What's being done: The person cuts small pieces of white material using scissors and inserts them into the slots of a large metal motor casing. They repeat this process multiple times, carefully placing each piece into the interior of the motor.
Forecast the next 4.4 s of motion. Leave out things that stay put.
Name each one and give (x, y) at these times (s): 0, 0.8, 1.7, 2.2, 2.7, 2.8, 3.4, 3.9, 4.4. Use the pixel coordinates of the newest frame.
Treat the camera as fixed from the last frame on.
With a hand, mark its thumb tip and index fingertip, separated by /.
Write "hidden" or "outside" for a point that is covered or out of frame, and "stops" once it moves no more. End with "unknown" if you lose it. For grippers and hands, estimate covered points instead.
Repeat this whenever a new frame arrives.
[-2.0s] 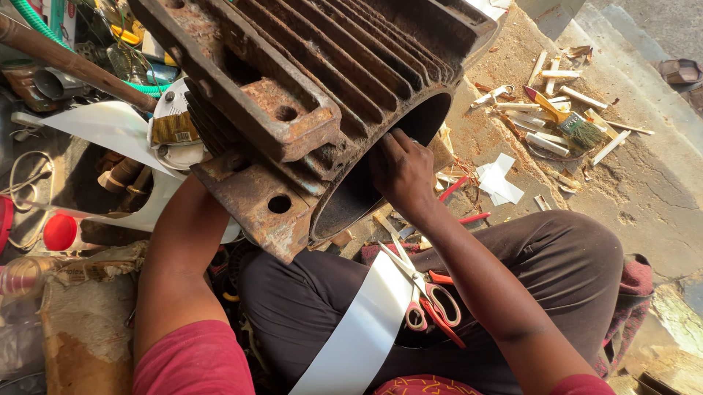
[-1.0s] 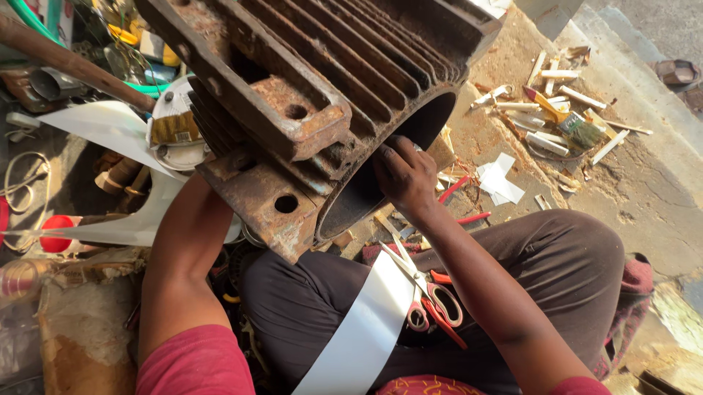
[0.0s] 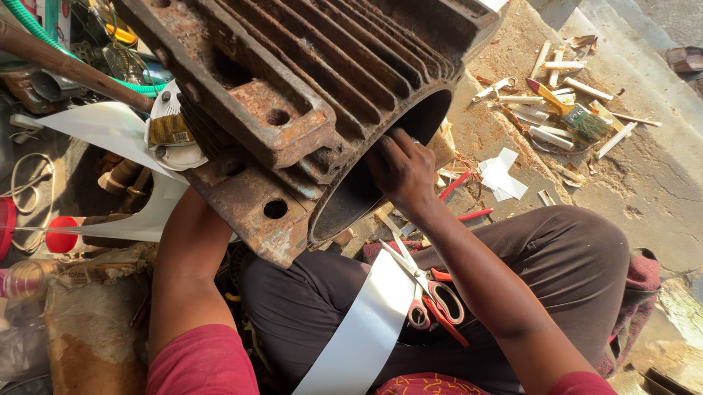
pink-handled scissors: (421, 279) (421, 279) (421, 279) (428, 271) (429, 269) (430, 269) (439, 276) stops
small white insulation strip: hidden (382, 161) (394, 343) (360, 326) (359, 332) (360, 333) (378, 315) (387, 318) (391, 318)
left hand: (267, 70)/(268, 52) (260, 83)/(259, 61) (405, 383)/(403, 352) (381, 347)/(379, 339) (381, 356)/(379, 339) (380, 359)/(377, 341) (396, 341)/(391, 325) (405, 345)/(398, 326) (408, 348)/(406, 329)
right hand: (368, 152)/(372, 136) (396, 185)/(404, 178) (428, 383)/(433, 375) (442, 364)/(452, 346) (429, 360)/(439, 324) (431, 356)/(440, 318) outside/(432, 364) outside/(432, 368) outside/(435, 360)

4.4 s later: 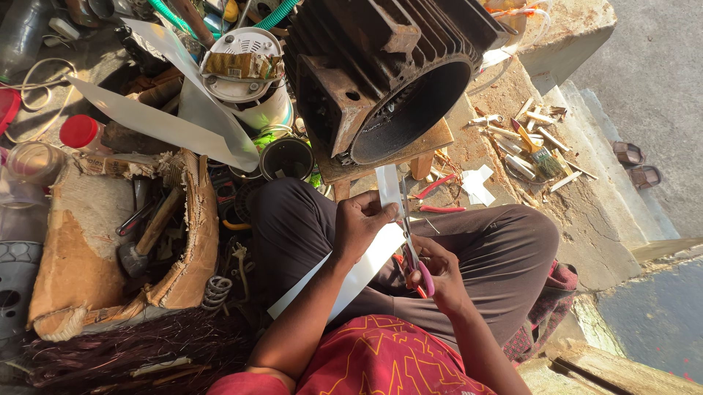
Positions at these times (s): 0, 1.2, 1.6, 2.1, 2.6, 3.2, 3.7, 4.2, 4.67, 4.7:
left hand: (396, 207)/(395, 202) (394, 204)/(394, 197) (393, 202)/(393, 196) (394, 205)/(392, 200) (391, 203)/(390, 190) (395, 208)/(395, 200) (389, 194)/(388, 205) (389, 194)/(387, 208) (396, 199)/(393, 210) (396, 199)/(392, 211)

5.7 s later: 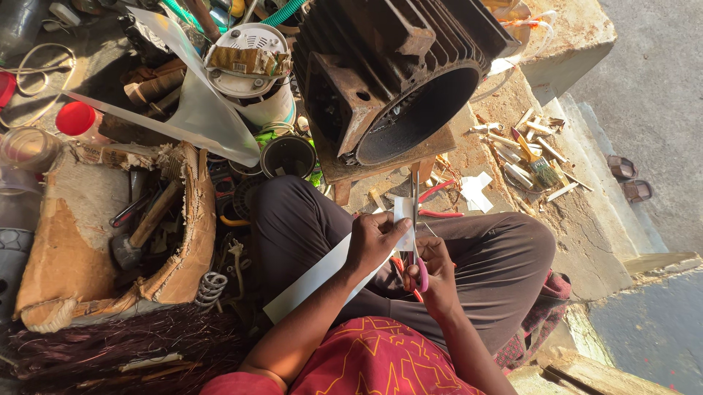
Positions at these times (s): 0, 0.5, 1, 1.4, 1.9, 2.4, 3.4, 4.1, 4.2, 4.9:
pink-handled scissors: (415, 230) (410, 241) (393, 266) (393, 247) stops
small white insulation strip: (403, 219) (391, 209) (382, 207) (395, 220) (415, 145) (402, 111) (404, 120) (399, 109) (400, 108) (405, 104)
left hand: (409, 222)/(398, 237) (395, 210)/(397, 211) (383, 202)/(379, 201) (397, 217)/(392, 225) (373, 196)/(371, 190) (323, 149)/(324, 144) (338, 91)/(338, 82) (334, 93)/(334, 84) (334, 94)/(334, 83) (251, 35)/(269, 47)
right hand: (408, 266)/(415, 246) (400, 269)/(413, 246) (401, 286)/(402, 268) (402, 258)/(414, 237) (409, 159)/(422, 135) (404, 117)/(406, 109) (403, 123)/(407, 116) (401, 114)/(404, 123) (399, 110)/(403, 119) (406, 113)/(405, 107)

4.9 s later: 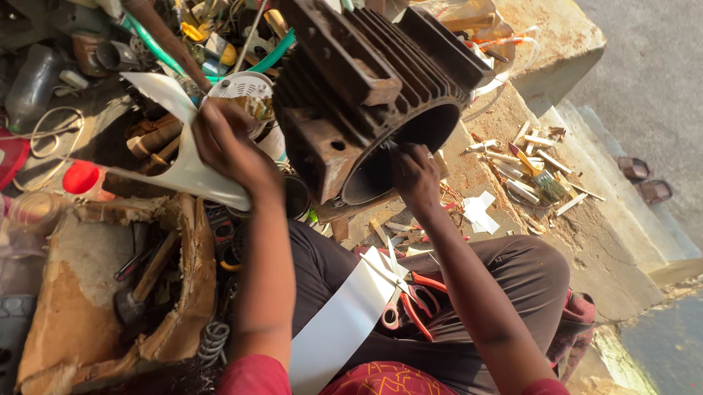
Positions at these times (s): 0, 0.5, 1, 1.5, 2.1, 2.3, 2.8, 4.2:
left hand: (217, 103)/(238, 110) (321, 72)/(327, 87) (321, 74)/(326, 87) (326, 66)/(330, 78) (319, 82)/(324, 92) (320, 83)/(325, 92) (319, 83)/(323, 91) (324, 80)/(328, 85)
right hand: (392, 153)/(390, 148) (395, 150)/(394, 139) (396, 146)/(398, 135) (393, 144)/(397, 136) (391, 142)/(395, 126) (389, 141)/(395, 124) (389, 145)/(394, 129) (382, 153)/(387, 135)

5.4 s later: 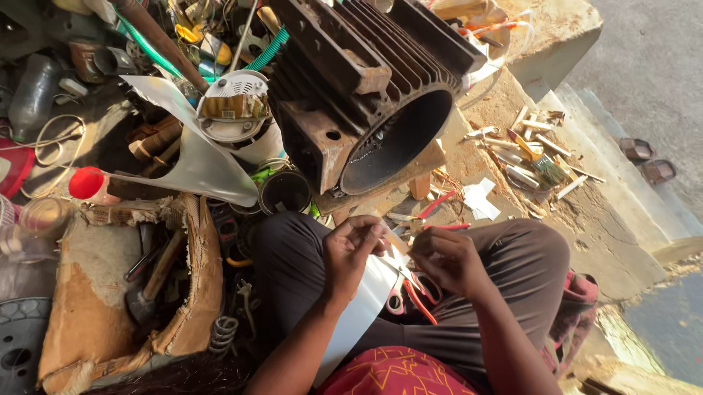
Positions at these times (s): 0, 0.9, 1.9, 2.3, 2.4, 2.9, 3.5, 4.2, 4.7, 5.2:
pink-handled scissors: (404, 272) (407, 276) (406, 276) (404, 273) (404, 273) (422, 267) (411, 263) stops
small white insulation strip: (397, 240) (366, 217) (362, 236) (370, 224) (367, 223) (366, 220) (376, 223) (383, 219) (389, 224) (393, 229)
left hand: (373, 224)/(377, 222) (378, 243)/(377, 234) (383, 251)/(385, 249) (387, 247)/(395, 254) (386, 245)/(392, 255) (384, 243)/(390, 249) (395, 250)/(398, 252) (396, 246)/(398, 249) (400, 250)/(399, 256) (403, 253)/(401, 261)
right hand: (413, 260)/(416, 253) (417, 297)/(421, 291) (394, 307)/(411, 285) (396, 308)/(411, 276) (397, 308)/(411, 276) (418, 310)/(420, 266) (400, 316)/(414, 263) (409, 316)/(409, 270) (412, 318)/(405, 275) (415, 315)/(407, 269)

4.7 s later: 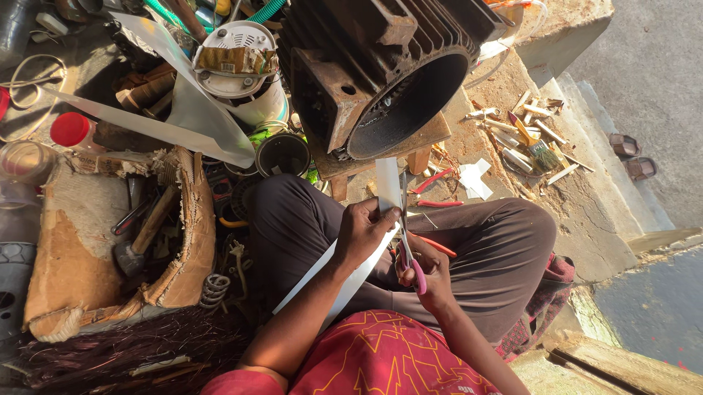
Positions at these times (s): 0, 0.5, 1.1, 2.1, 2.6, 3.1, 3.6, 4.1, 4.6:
pink-handled scissors: (404, 233) (405, 231) (405, 230) (396, 252) (392, 225) stops
small white insulation strip: (389, 187) (392, 192) (393, 197) (377, 196) (399, 203) (395, 191) (395, 197) (392, 205) (392, 190)
left hand: (397, 212)/(396, 218) (400, 215)/(397, 223) (401, 222)/(401, 227) (380, 219)/(373, 218) (391, 215)/(392, 195) (385, 196)/(383, 197) (380, 197)/(383, 191) (382, 206)/(378, 203) (377, 199)/(375, 198)
right hand: (404, 275)/(398, 238) (406, 272)/(401, 232) (408, 269)/(400, 230) (402, 263)/(404, 255) (404, 227)/(402, 209) (392, 215)/(395, 187) (395, 215)/(399, 189) (388, 222)/(390, 199) (379, 216)/(381, 191)

